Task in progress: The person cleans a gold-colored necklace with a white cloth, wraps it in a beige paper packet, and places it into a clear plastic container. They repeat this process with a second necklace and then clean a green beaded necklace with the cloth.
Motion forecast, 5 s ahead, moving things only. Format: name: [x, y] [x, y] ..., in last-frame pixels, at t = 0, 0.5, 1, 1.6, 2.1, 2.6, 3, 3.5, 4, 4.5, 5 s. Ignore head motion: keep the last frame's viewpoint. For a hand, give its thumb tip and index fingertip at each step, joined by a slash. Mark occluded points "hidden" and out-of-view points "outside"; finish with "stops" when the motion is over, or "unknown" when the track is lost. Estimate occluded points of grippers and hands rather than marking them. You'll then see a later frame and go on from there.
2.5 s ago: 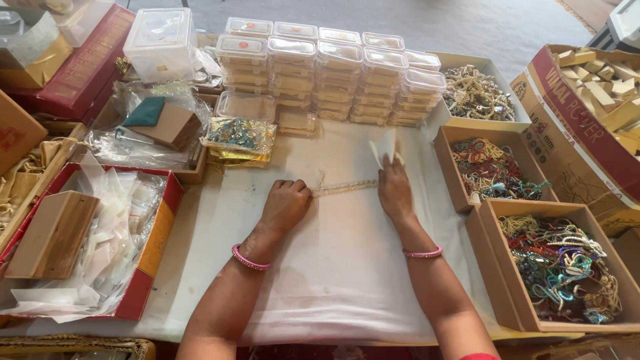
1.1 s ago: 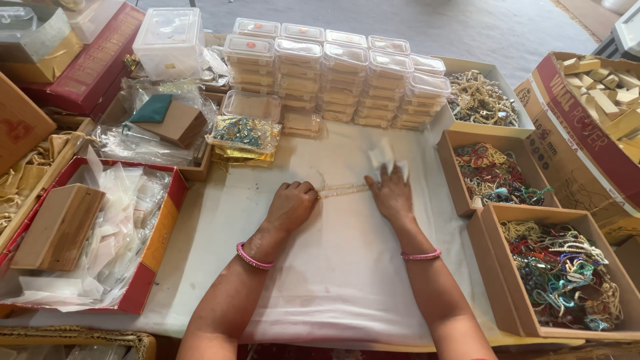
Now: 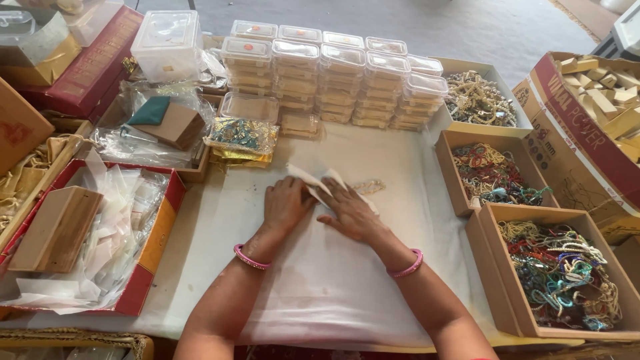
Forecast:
gold beaded necklace: [366, 187] [352, 189] [340, 189] [340, 181] [327, 203] [339, 193] [342, 195] [371, 184] [338, 197] [348, 194] [328, 198]
white cloth: [322, 182] [416, 158] [416, 168] [412, 158] [320, 173] [336, 161] [356, 165] [322, 179] [341, 164] [376, 162] [340, 165]
left hand: [316, 200]/[304, 189] [314, 198]/[301, 193] [311, 184]/[304, 183] [311, 202]/[311, 200] [320, 213]/[314, 211] [323, 213]/[322, 213] [322, 213]/[318, 213] [319, 218]/[316, 207] [314, 203]/[306, 202] [315, 206]/[307, 207] [305, 200]/[302, 193]
right hand: [320, 216]/[321, 181] [390, 171]/[409, 153] [372, 189]/[369, 181] [405, 177]/[412, 157] [333, 199]/[332, 179] [360, 185]/[353, 165] [377, 186]/[360, 170] [329, 206]/[323, 187] [373, 183]/[357, 162] [393, 182]/[383, 164] [350, 188]/[349, 173]

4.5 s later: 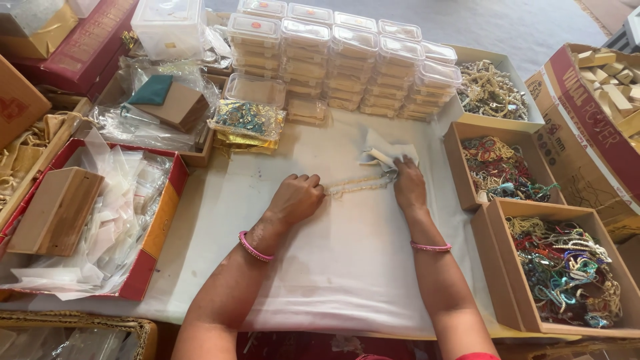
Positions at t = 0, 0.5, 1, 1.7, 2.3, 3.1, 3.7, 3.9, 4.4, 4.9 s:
gold beaded necklace: [357, 186] [336, 189] [379, 183] [329, 190] [347, 186] [344, 187] [339, 184] [352, 183] [354, 178] [350, 171]
white cloth: [386, 155] [351, 156] [326, 167] [406, 163] [415, 152] [382, 162] [410, 164] stops
left hand: [323, 197]/[315, 197] [313, 190]/[310, 182] [315, 189]/[309, 183] [312, 186]/[307, 181] [312, 187]/[307, 180] [313, 188]/[307, 184] [336, 168]/[345, 160] [348, 174]/[338, 185] [355, 163]/[355, 162] [348, 161]/[354, 159]
right hand: [402, 176]/[393, 157] [359, 181]/[359, 164] [330, 201]/[326, 176] [341, 198]/[340, 195] [383, 171]/[395, 155] [392, 171]/[393, 162] [349, 186]/[347, 181] [360, 173]/[362, 168] [355, 186]/[353, 179] [355, 179]/[362, 176]

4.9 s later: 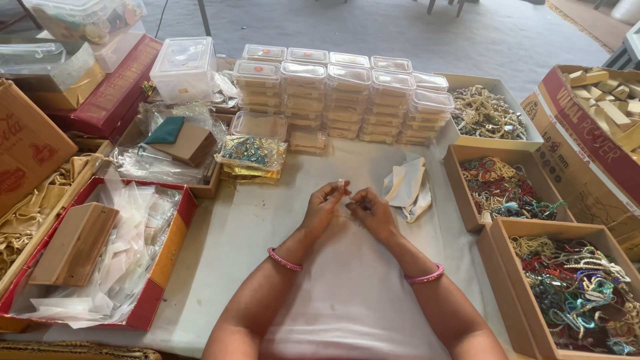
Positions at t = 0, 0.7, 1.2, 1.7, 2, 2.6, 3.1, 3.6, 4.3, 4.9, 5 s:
gold beaded necklace: [345, 198] [344, 202] [343, 192] [345, 199] [346, 200] [345, 199] [353, 201] [347, 203] [334, 212] stops
left hand: [342, 188]/[349, 186] [337, 194]/[344, 199] [342, 197]/[346, 189] [345, 202]/[347, 203] [354, 207]/[350, 206] [342, 191]/[348, 193] [351, 203]/[351, 194] [347, 206]/[350, 195] [163, 200]/[143, 194] [154, 213]/[126, 205] [157, 201]/[135, 192]
right hand: [351, 205]/[358, 202] [353, 202]/[360, 199] [349, 209]/[345, 202] [355, 202]/[352, 194] [355, 202]/[355, 198] [356, 199]/[346, 192] [361, 193]/[349, 197] [354, 195]/[347, 198] [342, 205]/[332, 201] stops

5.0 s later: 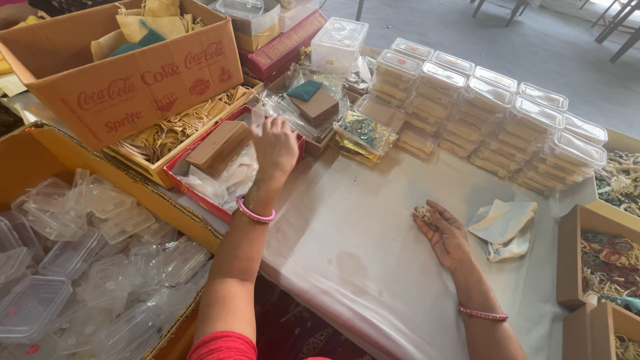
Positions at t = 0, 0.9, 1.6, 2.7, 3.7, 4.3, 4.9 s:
gold beaded necklace: [423, 212] [426, 215] [428, 219] [421, 214] [424, 216] [422, 216] [438, 212]
small clear plastic bag: [259, 117] [428, 198] [428, 218] [422, 214] [424, 216] [424, 214] [441, 211]
left hand: [296, 133]/[285, 119] [423, 200]/[421, 198] [424, 218]/[430, 208] [432, 233]/[431, 217] [426, 229]/[444, 193] [418, 230]/[444, 193] [433, 212]/[433, 212]
right hand: [436, 211]/[427, 204] [434, 214]/[428, 207] [431, 216]/[426, 213] [426, 216]/[426, 205] [426, 220]/[428, 213] [426, 224]/[424, 218] [429, 215]/[450, 193]

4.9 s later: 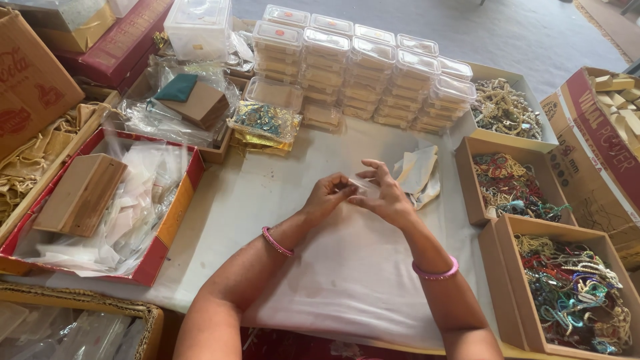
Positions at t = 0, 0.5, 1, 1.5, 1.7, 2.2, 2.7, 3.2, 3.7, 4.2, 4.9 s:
gold beaded necklace: [358, 188] [351, 185] [355, 185] [352, 188] [354, 188] [355, 188] [367, 188] [364, 189] [344, 199] hidden hidden
small clear plastic bag: [361, 186] [351, 183] [354, 183] [349, 184] [352, 185] [353, 185] [365, 185] [365, 186] [345, 197] [346, 200] [332, 195]
beige drawstring pouch: hidden hidden hidden hidden hidden hidden [244, 126] [311, 180] [316, 183] [335, 197] [326, 194]
left hand: [353, 189]/[353, 189] [344, 179]/[337, 165] [130, 119]/[113, 105] outside outside outside [282, 152]/[284, 141] [333, 198]/[330, 190] [334, 192]/[336, 183] [341, 223]/[346, 176] [335, 203]/[338, 183]
right hand: [352, 196]/[363, 167] [346, 194]/[348, 188] [352, 192]/[356, 182] [350, 198]/[354, 186] [351, 198]/[354, 188] [352, 197]/[356, 187] [360, 194]/[367, 172] [362, 189]/[366, 183] [342, 202]/[342, 189] [344, 198]/[350, 198] [341, 212]/[343, 190]

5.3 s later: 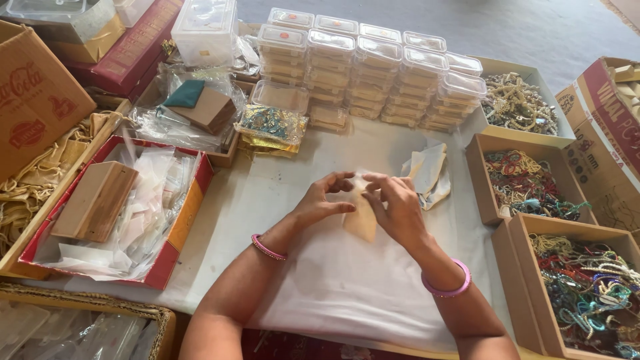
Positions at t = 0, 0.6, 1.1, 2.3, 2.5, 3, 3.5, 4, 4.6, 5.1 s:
beige drawstring pouch: [360, 212] [351, 193] stops
left hand: [354, 208]/[352, 176] [355, 216]/[350, 168] [356, 213]/[355, 179] [342, 185]/[346, 164] [352, 194]/[356, 186] [341, 192]/[337, 172] [338, 195]/[339, 179] [337, 193]/[339, 179] [330, 186]/[332, 181] [330, 185]/[333, 177]
right hand: [364, 195]/[365, 180] [357, 199]/[357, 192] [355, 206]/[356, 194] [347, 205]/[353, 197] [357, 186]/[364, 169] [362, 192]/[367, 173] [336, 140]/[337, 112] [333, 133]/[331, 124] [347, 169]/[344, 161] [371, 191]/[376, 178]

